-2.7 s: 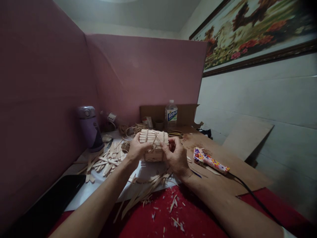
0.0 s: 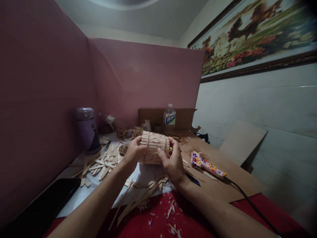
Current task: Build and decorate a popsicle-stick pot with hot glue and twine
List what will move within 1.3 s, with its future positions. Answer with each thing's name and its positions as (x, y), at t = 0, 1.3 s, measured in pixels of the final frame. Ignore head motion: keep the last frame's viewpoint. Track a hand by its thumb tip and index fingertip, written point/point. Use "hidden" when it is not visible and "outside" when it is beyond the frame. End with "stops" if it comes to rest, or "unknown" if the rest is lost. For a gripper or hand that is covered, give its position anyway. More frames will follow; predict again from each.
left hand: (148, 151)/(153, 138) (155, 147)/(153, 138)

